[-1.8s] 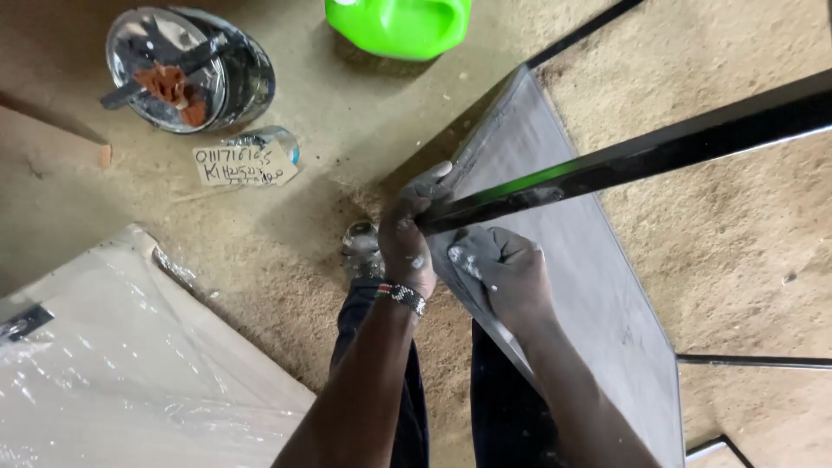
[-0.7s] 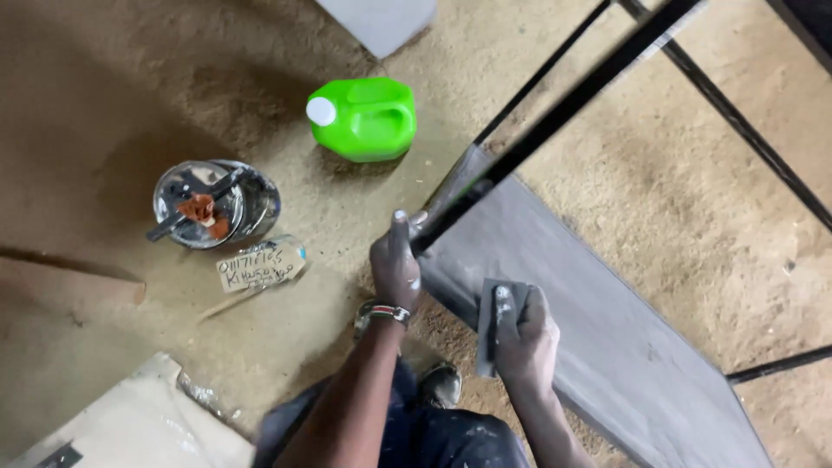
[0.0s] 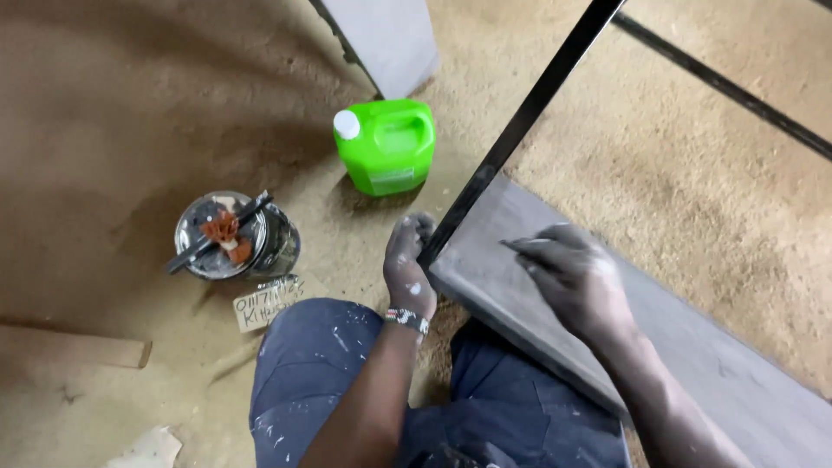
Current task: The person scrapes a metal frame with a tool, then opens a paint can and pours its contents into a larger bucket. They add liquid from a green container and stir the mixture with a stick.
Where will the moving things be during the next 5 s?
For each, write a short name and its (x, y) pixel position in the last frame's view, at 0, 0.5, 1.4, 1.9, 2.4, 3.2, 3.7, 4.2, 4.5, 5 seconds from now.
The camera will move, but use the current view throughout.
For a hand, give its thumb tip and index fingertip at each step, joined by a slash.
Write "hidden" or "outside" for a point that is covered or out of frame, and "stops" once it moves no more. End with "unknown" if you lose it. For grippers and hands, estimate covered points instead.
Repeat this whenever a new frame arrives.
dark gray sanding sheet: (530, 252) (475, 282) (464, 287) (472, 284) (528, 268) (470, 284) (476, 287) (456, 278) (454, 267) (461, 257)
left hand: (409, 217)/(430, 225) (420, 214)/(441, 217) (457, 223)/(463, 219) (433, 228)/(446, 220) (439, 215)/(451, 256) (424, 205)/(443, 210) (435, 215)/(453, 225) (435, 212)/(451, 218) stops
right hand: (522, 267)/(517, 249) (478, 292)/(470, 280) (462, 299)/(448, 287) (490, 304)/(466, 298) (529, 261)/(524, 251) (475, 302)/(474, 294) (473, 299)/(469, 283) (445, 284)/(443, 267) (446, 279)/(448, 268) (448, 268)/(458, 260)

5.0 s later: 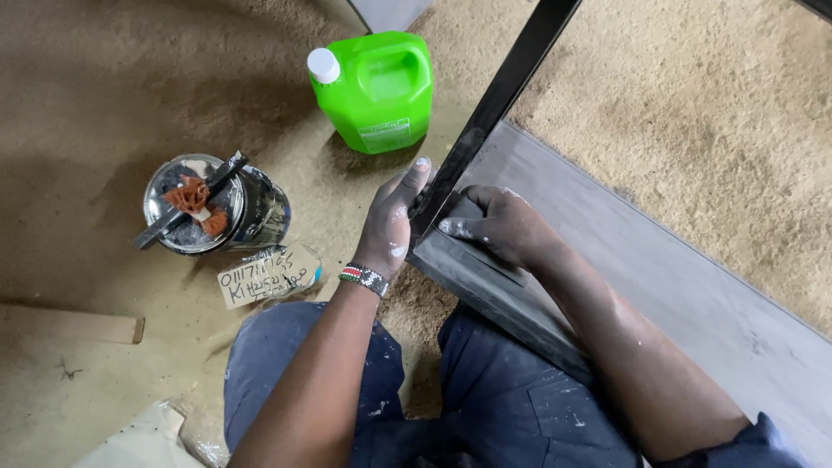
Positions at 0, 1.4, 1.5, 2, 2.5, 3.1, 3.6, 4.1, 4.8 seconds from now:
dark gray sanding sheet: (460, 218) (460, 218) (461, 216) (461, 214) (452, 222) (450, 224) (449, 224) (448, 218) (479, 254)
left hand: (422, 160)/(443, 172) (427, 159)/(446, 183) (427, 158)/(447, 184) (424, 164)/(439, 194) (425, 158)/(446, 186) (422, 159)/(447, 183) (414, 167)/(433, 190) (411, 166)/(434, 189) (394, 161)/(423, 187)
right hand: (444, 232)/(457, 222) (445, 228)/(457, 221) (449, 226)/(461, 221) (448, 226)/(462, 221) (431, 230)/(440, 225) (437, 233)/(438, 232) (435, 233)/(436, 230) (432, 231)/(435, 225) (478, 269)/(475, 254)

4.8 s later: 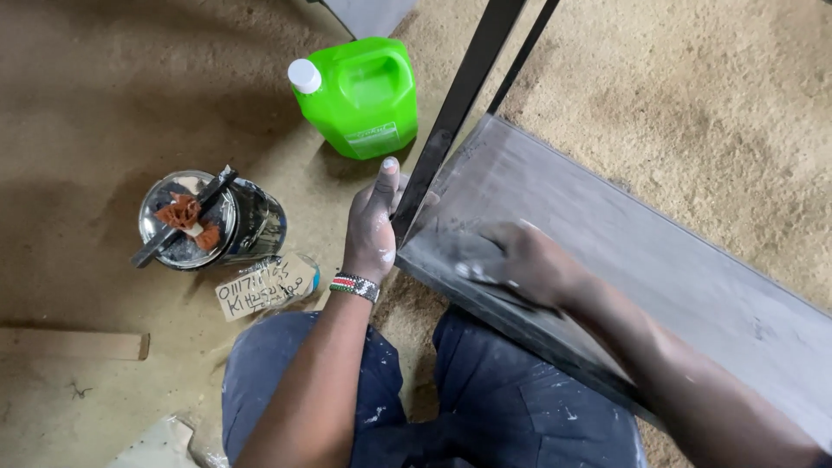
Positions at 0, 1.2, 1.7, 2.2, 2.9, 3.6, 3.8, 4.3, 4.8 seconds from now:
dark gray sanding sheet: (468, 254) (448, 237) (447, 237) (433, 225) (433, 226) (426, 223) (426, 221) (422, 223) (431, 224)
left hand: (378, 165)/(410, 189) (389, 166)/(416, 183) (400, 153)/(426, 170) (394, 155)/(426, 165) (376, 158)/(424, 183) (377, 158)/(410, 182) (382, 155)/(409, 172) (381, 158)/(416, 173) (386, 157)/(419, 173)
right hand: (468, 269)/(465, 253) (430, 257)/(429, 233) (435, 252)/(436, 233) (406, 234)/(407, 220) (421, 244)/(421, 227) (413, 238)/(418, 229) (401, 228)/(402, 220) (402, 229)/(411, 228) (421, 232)/(426, 227)

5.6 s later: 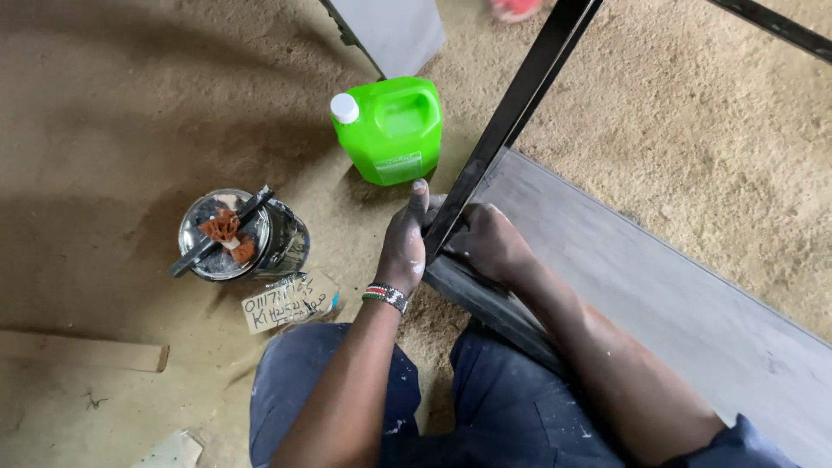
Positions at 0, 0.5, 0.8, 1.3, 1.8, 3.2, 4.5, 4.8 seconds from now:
dark gray sanding sheet: (456, 239) (463, 242) (474, 224) (479, 216) (475, 235) (461, 258) (351, 266) (343, 268)
left hand: (425, 176)/(456, 193) (420, 177)/(451, 191) (430, 180)/(445, 200) (436, 200)/(421, 251) (434, 192)/(439, 232) (409, 180)/(441, 209) (319, 219)/(320, 229) (316, 250)/(314, 247)
right hand: (449, 243)/(453, 238) (462, 259)/(461, 254) (468, 235)/(468, 221) (471, 227)/(475, 208) (466, 248)/(469, 224) (461, 265)/(449, 255) (349, 270)/(344, 256) (338, 273)/(337, 251)

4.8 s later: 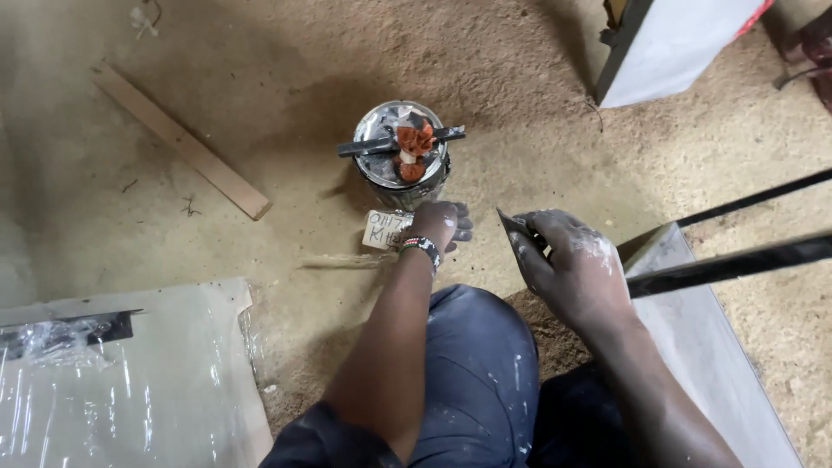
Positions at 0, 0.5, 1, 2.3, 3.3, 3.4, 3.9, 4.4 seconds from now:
dark gray sanding sheet: (519, 243) (511, 247) (538, 251) (640, 295) (634, 303) (644, 300) (632, 315) (620, 310)
cardboard piece with handwriting: (395, 231) (415, 239) (402, 233) stops
left hand: (456, 204)/(455, 201) (405, 241)/(377, 251) (442, 215)/(442, 209) (630, 207)/(641, 235) (620, 192)/(631, 228) (622, 192)/(630, 228) (625, 185)/(643, 228) (619, 182)/(642, 228)
right hand: (513, 245)/(521, 224) (515, 238)/(514, 223) (551, 259)/(551, 239) (633, 302)/(622, 294) (626, 309)/(631, 286) (624, 304)/(629, 282) (640, 307)/(626, 297) (625, 298)/(615, 287)

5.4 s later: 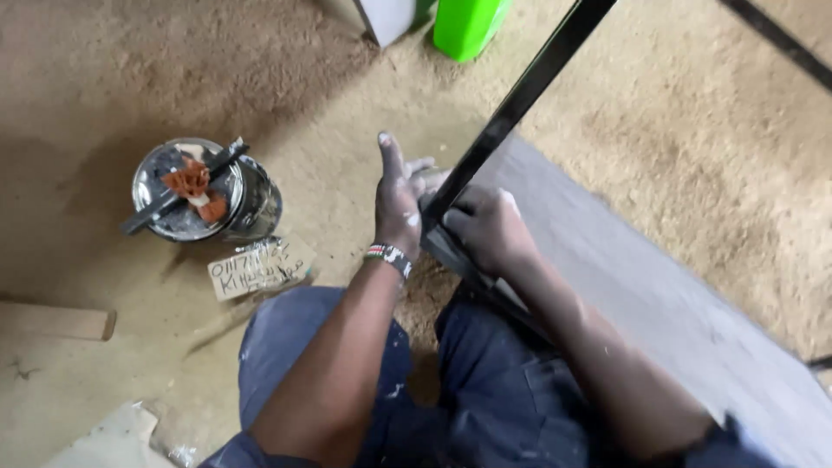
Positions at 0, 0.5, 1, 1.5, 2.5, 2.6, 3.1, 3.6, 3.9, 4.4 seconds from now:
dark gray sanding sheet: (455, 227) (491, 262) (568, 238) (654, 185) (775, 4) outside outside outside outside (503, 169)
green plastic jug with white cap: (469, 25) (469, 25) (469, 25) (469, 25) (469, 25) (469, 25) (469, 25) (469, 25) outside (419, 65)
left hand: (386, 134)/(440, 157) (449, 132)/(464, 144) (548, 97)/(513, 144) (595, 50)/(558, 38) outside outside/(547, 17) (479, 77)/(482, 99) outside outside/(463, 4) (446, 88)/(436, 114)
right hand: (443, 216)/(438, 207) (481, 226)/(477, 216) (586, 204)/(584, 185) (689, 146)/(691, 142) outside outside outside outside outside (517, 167)/(534, 192)

